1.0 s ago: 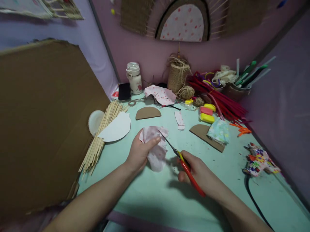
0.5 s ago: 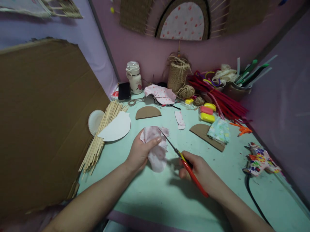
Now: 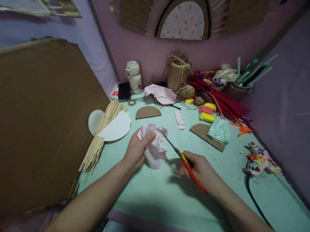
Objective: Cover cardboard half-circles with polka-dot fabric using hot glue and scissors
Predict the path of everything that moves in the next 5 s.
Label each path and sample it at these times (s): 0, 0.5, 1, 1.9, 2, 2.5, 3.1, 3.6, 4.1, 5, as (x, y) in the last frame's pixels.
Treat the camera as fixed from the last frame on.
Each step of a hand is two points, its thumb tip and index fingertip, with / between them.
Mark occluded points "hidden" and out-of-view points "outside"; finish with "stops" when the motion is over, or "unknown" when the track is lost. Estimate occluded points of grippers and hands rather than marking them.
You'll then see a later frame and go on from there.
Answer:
red and yellow scissors: (183, 157) (181, 154) (182, 155) (182, 154) (183, 155) (181, 154) (192, 145) (225, 143) (205, 145) (185, 116)
rounded polka-dot fabric piece: (154, 146) (154, 147) (154, 146) (155, 148) (156, 147) (156, 148) (163, 155) (181, 159) (168, 180) (144, 209)
small fabric scraps: hidden hidden hidden hidden hidden hidden hidden (163, 146) (163, 146) (177, 119)
left hand: (157, 132)/(154, 129) (163, 138)/(159, 133) (161, 136)/(159, 132) (167, 142)/(164, 138) (166, 142)/(164, 137) (166, 143)/(164, 138) (174, 158)/(169, 142) (166, 178)/(178, 170) (154, 188)/(146, 186) (133, 214)/(140, 194)
right hand: (177, 169)/(185, 168) (181, 172)/(185, 165) (176, 168)/(187, 168) (176, 168)/(186, 167) (176, 168)/(187, 169) (181, 171)/(186, 165) (183, 158)/(186, 157) (197, 152)/(207, 152) (188, 154)/(194, 155) (172, 115)/(179, 117)

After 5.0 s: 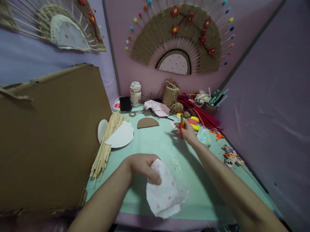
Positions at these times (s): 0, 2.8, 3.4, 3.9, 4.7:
red and yellow scissors: (182, 125) (178, 140) (180, 141) (183, 140) (184, 138)
rounded polka-dot fabric piece: (165, 190) (180, 169) stops
long polka-dot fabric piece: (157, 108) (156, 97) (153, 86) (145, 89) (149, 171)
small fabric scraps: (175, 128) (180, 123) stops
loose strand of twine: hidden (148, 118) (148, 127) (159, 125) (160, 126)
left hand: (161, 189)/(158, 182) (151, 81)/(152, 83) (149, 64)/(152, 66) (135, 71)/(137, 73) (162, 116)/(162, 116)
right hand: (172, 124)/(176, 126) (181, 146)/(180, 145) (181, 145)/(182, 145) (183, 143)/(184, 144) (184, 142)/(185, 142)

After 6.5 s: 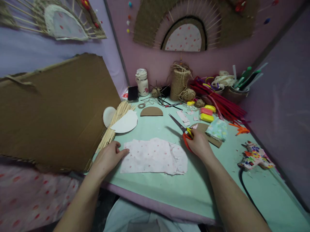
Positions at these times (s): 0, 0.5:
left hand: (127, 149)/(121, 147) (133, 145)/(128, 151)

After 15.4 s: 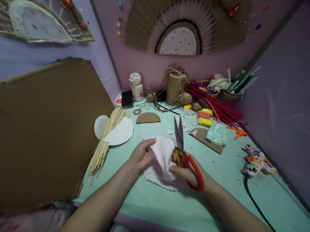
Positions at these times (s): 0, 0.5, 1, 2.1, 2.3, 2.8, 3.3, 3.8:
red and yellow scissors: (181, 150) (182, 147) (197, 140) (172, 156) stops
long polka-dot fabric piece: (163, 155) (156, 150) (169, 163) (147, 142) (148, 143) (147, 142) (145, 138) (147, 139)
left hand: (156, 141)/(160, 138) (153, 150)/(158, 134) (170, 154)/(176, 148) (154, 137)/(149, 126) (156, 138)/(151, 127) (154, 137)/(150, 126) (148, 133)/(142, 125) (152, 137)/(146, 127)
right hand: (169, 167)/(175, 161) (172, 157)/(175, 156) (180, 148)/(187, 147) (164, 169)/(171, 165) (164, 171)/(172, 168) (166, 169)/(177, 169) (166, 169)/(176, 169) (166, 169)/(174, 166)

